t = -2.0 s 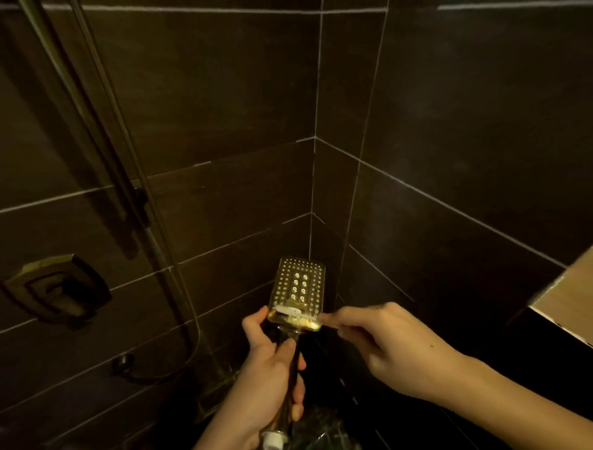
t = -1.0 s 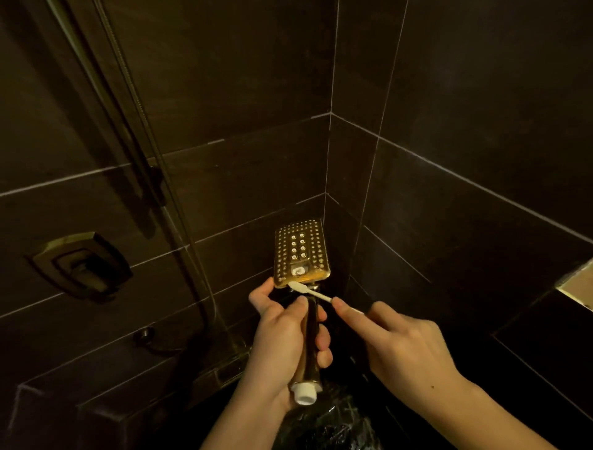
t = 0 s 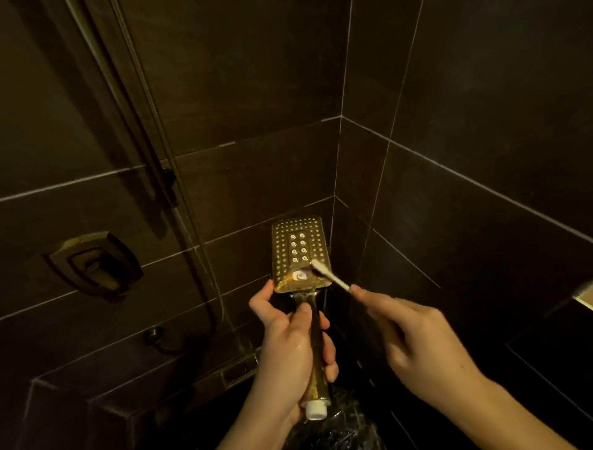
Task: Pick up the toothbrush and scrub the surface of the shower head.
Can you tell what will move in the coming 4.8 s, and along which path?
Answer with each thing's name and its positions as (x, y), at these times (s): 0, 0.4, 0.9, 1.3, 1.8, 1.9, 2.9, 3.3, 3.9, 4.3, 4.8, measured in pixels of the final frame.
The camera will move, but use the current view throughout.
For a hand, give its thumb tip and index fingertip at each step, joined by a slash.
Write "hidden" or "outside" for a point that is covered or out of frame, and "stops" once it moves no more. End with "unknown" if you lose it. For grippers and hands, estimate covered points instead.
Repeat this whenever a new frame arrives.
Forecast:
rectangular metal shower head: (302, 276) (305, 279) (318, 280) (330, 292) (367, 288) (372, 300) (380, 299) (354, 294) (525, 336) (580, 348) (582, 341)
white toothbrush: (344, 286) (340, 278) (373, 260) (361, 274) (356, 298) (395, 265) (388, 278) (397, 330) outside outside outside
left hand: (308, 301)/(282, 275) (312, 303)/(293, 279) (315, 311)/(287, 269) (325, 318)/(302, 274) (356, 319)/(344, 278) (361, 324)/(347, 282) (373, 326)/(364, 290) (353, 325)/(335, 288) (509, 371)/(495, 315) (560, 380)/(554, 321) (564, 371)/(556, 315)
right hand: (377, 326)/(342, 288) (369, 330)/(343, 278) (413, 290)/(376, 252) (411, 299)/(364, 265) (398, 347)/(361, 299) (427, 300)/(394, 257) (420, 307)/(392, 260) (437, 368)/(398, 319) outside outside outside

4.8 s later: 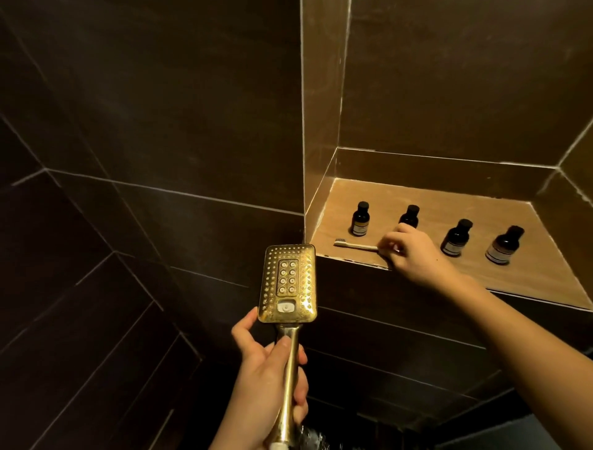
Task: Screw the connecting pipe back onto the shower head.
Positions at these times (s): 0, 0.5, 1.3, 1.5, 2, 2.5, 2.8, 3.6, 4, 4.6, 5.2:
rectangular metal shower head: (288, 305) (224, 305) outside outside hidden outside outside outside outside outside outside
flexible metal shower hose: outside outside outside outside outside outside outside outside outside (4, 418) (36, 442)
left hand: (291, 335)/(263, 298) (237, 334)/(202, 308) outside outside unknown
right hand: (385, 252)/(377, 247) (343, 259)/(342, 245) outside outside unknown

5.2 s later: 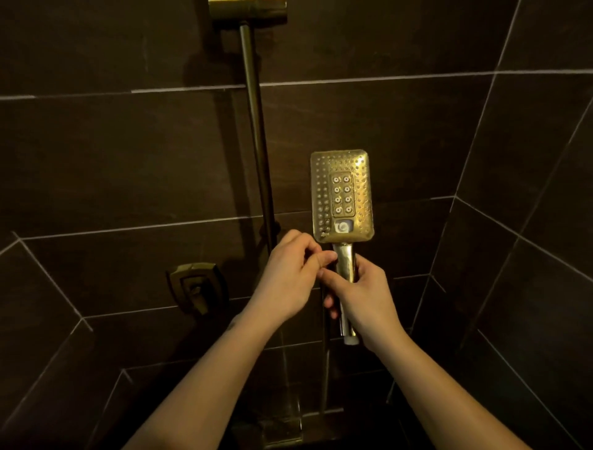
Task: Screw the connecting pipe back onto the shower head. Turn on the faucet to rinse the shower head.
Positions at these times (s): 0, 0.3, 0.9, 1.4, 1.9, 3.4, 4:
rectangular metal shower head: (344, 223) (332, 229) (314, 305) (341, 351) (342, 348) outside outside
flexible metal shower hose: (326, 357) (322, 361) (301, 430) outside outside outside outside
left hand: (331, 251)/(325, 260) (299, 266)/(300, 261) (196, 313)/(188, 314) (197, 298)/(197, 303) (199, 296)/(200, 303) outside outside
right hand: (317, 268)/(320, 264) (305, 274)/(310, 275) (295, 337)/(296, 341) (316, 367)/(319, 372) (320, 369)/(320, 376) outside outside

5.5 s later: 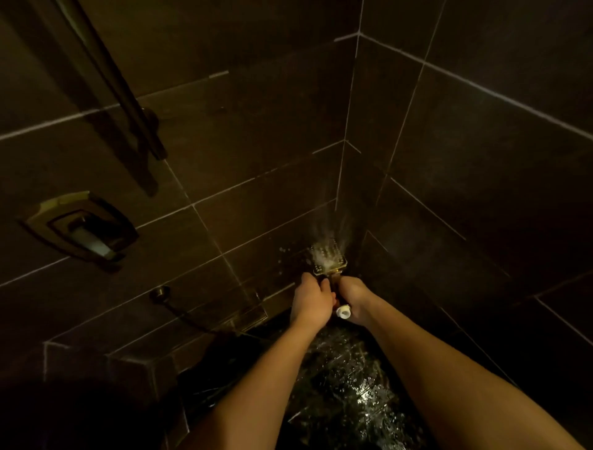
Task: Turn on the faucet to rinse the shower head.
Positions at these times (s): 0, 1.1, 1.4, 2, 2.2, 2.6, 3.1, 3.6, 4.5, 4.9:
rectangular metal shower head: (329, 265) (355, 270) (347, 270) (340, 258) (339, 253) (338, 242) (291, 178) (202, 261) (132, 241) (136, 239)
flexible metal shower hose: (218, 332) (234, 352) (230, 346) (231, 359) (229, 362) (223, 359) (174, 360) (164, 408) (134, 378) (141, 363)
metal faucet lever handle: (93, 243) (93, 243) (93, 243) (93, 243) (93, 243) (93, 243) (93, 243) (93, 243) (76, 246) (81, 247)
left hand: (322, 279)/(320, 284) (343, 274)/(334, 278) (324, 277)/(315, 279) (321, 274)/(316, 279) (317, 273)/(315, 279) (286, 267)/(286, 270) (231, 262)/(234, 262) (79, 351)/(81, 351) (17, 409)/(35, 412) (35, 387)/(49, 385)
right hand: (332, 284)/(326, 286) (356, 288)/(349, 289) (350, 286)/(342, 290) (343, 274)/(333, 278) (342, 269)/(333, 274) (345, 259)/(339, 272) (297, 210)/(293, 219) (211, 290)/(212, 296) (87, 257)/(84, 261) (88, 250)/(88, 256)

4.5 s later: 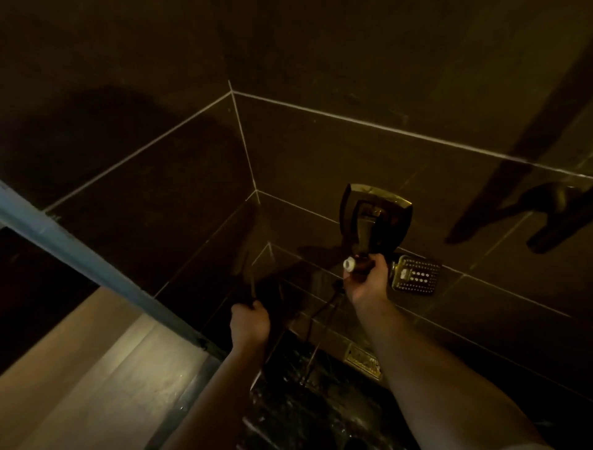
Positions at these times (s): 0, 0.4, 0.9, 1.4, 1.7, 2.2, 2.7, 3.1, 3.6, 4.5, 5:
rectangular metal shower head: (406, 274) (404, 268) (413, 268) (424, 318) (445, 350) (372, 258) (341, 226) (351, 265) (544, 363) outside outside
flexible metal shower hose: (309, 366) (318, 359) (317, 366) (315, 353) (332, 380) (333, 426) (311, 369) (308, 346) (367, 410) outside outside
left hand: (256, 302)/(256, 311) (268, 295)/(271, 301) (277, 292)/(280, 301) (321, 355)/(323, 357) (338, 377)/(341, 380) (293, 351)/(294, 350) (272, 311)/(273, 315) (306, 349)/(310, 352) (421, 437)/(430, 442) outside outside
right hand: (367, 252)/(362, 252) (369, 244)/(361, 244) (365, 255)/(363, 259) (389, 329)/(390, 331) (411, 362)/(412, 363) (366, 296)/(366, 296) (349, 251)/(350, 252) (344, 295)/(347, 300) (487, 364)/(487, 373) outside outside

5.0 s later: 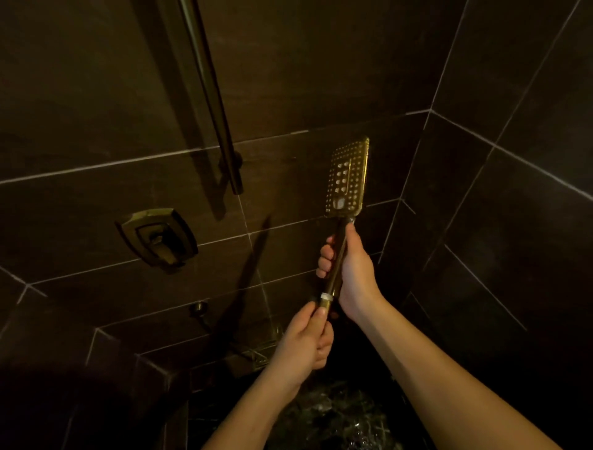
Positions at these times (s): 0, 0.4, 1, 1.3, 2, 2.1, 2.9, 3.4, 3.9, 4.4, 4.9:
rectangular metal shower head: (344, 201) (378, 219) (368, 204) (379, 195) (368, 192) (356, 191) (364, 197) (369, 174) (383, 135) (329, 165) (358, 173)
flexible metal shower hose: (259, 364) (303, 378) (313, 382) (256, 370) (245, 391) (250, 383) (250, 377) (326, 282) (320, 294) (322, 284) (319, 368)
left hand: (323, 309)/(334, 317) (322, 291)/(342, 306) (324, 299)/(343, 316) (336, 305)/(345, 312) (334, 306)/(340, 310) (330, 306)/(339, 311) (330, 307)/(332, 293) (323, 288)/(315, 265) (332, 260)/(340, 280) (330, 280)/(336, 283) (328, 272)/(344, 293)
right hand: (345, 225)/(326, 240) (349, 222)/(357, 225) (336, 217)/(338, 225) (364, 209)/(338, 226) (330, 219)/(335, 211) (339, 215)/(332, 211) (335, 216)/(324, 221) (339, 190)/(327, 200) (337, 171)/(336, 168) (325, 182)/(316, 193) (320, 191)/(307, 188)

